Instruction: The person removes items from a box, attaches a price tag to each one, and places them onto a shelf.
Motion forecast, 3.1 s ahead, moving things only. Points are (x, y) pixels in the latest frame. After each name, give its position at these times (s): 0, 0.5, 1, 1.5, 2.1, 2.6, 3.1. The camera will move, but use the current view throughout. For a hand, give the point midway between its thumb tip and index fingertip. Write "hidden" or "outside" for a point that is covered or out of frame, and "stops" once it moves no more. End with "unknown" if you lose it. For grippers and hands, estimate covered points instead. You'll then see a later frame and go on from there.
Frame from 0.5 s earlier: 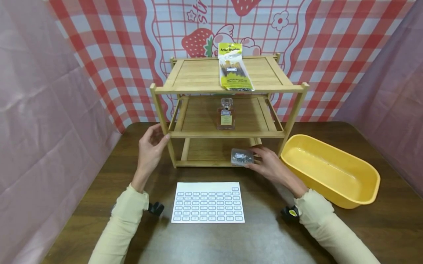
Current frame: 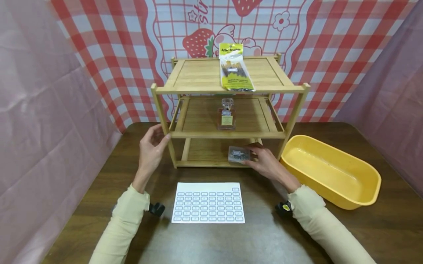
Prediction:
small clear plastic box of dark metal pieces with a price tag: (239, 155) (234, 153) (231, 152) (227, 153) stops
right hand: (247, 155) (241, 152) (238, 152) (234, 152) stops

